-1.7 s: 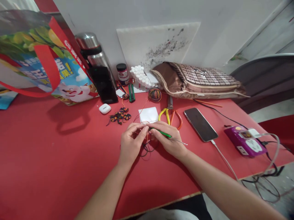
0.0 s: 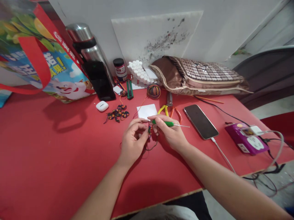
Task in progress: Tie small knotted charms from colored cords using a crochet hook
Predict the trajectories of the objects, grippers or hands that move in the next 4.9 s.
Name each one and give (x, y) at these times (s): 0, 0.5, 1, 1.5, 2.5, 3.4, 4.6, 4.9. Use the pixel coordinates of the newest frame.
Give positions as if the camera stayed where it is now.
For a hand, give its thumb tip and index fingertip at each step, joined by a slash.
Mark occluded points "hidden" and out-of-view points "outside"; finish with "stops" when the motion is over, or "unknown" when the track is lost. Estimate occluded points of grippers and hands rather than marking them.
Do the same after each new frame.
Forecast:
green-handled crochet hook: (168, 123) (167, 118) (159, 119) (157, 118) (151, 116) stops
multicolored cord with knot and loops: (149, 133) (144, 134) (145, 137) (144, 139) (148, 134) (147, 136) stops
left hand: (150, 130)/(149, 132) (147, 130)/(142, 132) (144, 131)/(140, 131) (143, 129)/(142, 130) (145, 129)/(144, 135) (149, 128)/(146, 123) (148, 127)/(145, 130) (151, 130)/(145, 130)
right hand: (155, 119)/(147, 120) (166, 106)/(158, 116) (154, 120)/(165, 129) (136, 128)/(146, 133) (146, 120)/(150, 126) (143, 129)/(146, 133) (148, 128)/(150, 130) (145, 128)/(149, 128)

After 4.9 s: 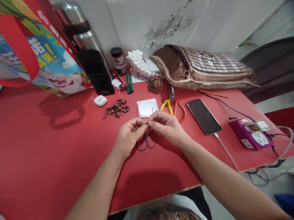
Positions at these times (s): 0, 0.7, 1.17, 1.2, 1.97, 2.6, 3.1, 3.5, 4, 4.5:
left hand: (152, 126)/(145, 126) (148, 124)/(145, 124) (139, 117)/(143, 130) (139, 117)/(143, 132) (148, 125)/(145, 124) (148, 126)/(144, 124) (147, 123)/(144, 123) (145, 126)/(145, 125) stops

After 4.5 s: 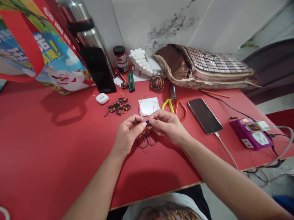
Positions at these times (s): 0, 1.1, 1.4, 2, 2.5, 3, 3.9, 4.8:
left hand: (148, 123)/(145, 124) (145, 123)/(143, 124) (147, 122)/(145, 124) (148, 123)/(146, 126) (144, 122)/(144, 127) (148, 125)/(147, 129) (147, 125)/(147, 131) (146, 125)/(145, 131)
right hand: (149, 121)/(150, 122) (148, 122)/(149, 122) (148, 122)/(150, 123) (147, 121)/(150, 123) (147, 123)/(149, 124) (146, 124)/(150, 125) (151, 127)/(152, 126) (148, 124)/(152, 125)

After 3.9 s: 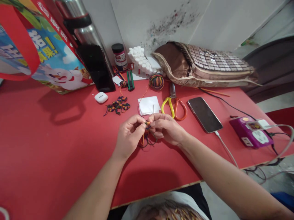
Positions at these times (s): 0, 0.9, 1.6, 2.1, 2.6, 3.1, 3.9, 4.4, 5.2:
multicolored cord with knot and loops: (147, 130) (146, 130) (146, 130) (147, 130) (148, 131) (148, 130) (146, 132) (145, 132) (141, 132)
left hand: (146, 124)/(146, 130) (146, 125)/(145, 130) (147, 124)/(145, 130) (147, 125)/(146, 131) (147, 124)/(146, 131) (147, 125)/(146, 132) (148, 118)/(143, 126) (149, 122)/(143, 122) (143, 118)/(139, 126)
right hand: (150, 126)/(152, 125) (148, 123)/(151, 125) (148, 120)/(151, 122) (147, 121)/(151, 123) (148, 121)/(151, 123) (147, 121)/(150, 124) (143, 125)/(148, 123) (146, 119)/(149, 120) (147, 128)/(148, 135)

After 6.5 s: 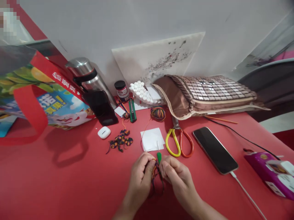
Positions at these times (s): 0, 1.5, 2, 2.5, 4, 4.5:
multicolored cord with knot and loops: (156, 173) hidden hidden (166, 197) (156, 174) (158, 175)

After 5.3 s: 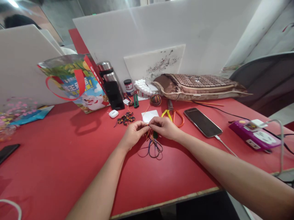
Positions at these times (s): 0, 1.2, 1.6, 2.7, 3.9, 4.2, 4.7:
left hand: (155, 127)/(149, 129) (151, 125)/(148, 129) (154, 126)/(148, 129) (153, 126)/(146, 129) (152, 127)/(149, 125) (154, 130)/(151, 125) (155, 133)/(150, 125)

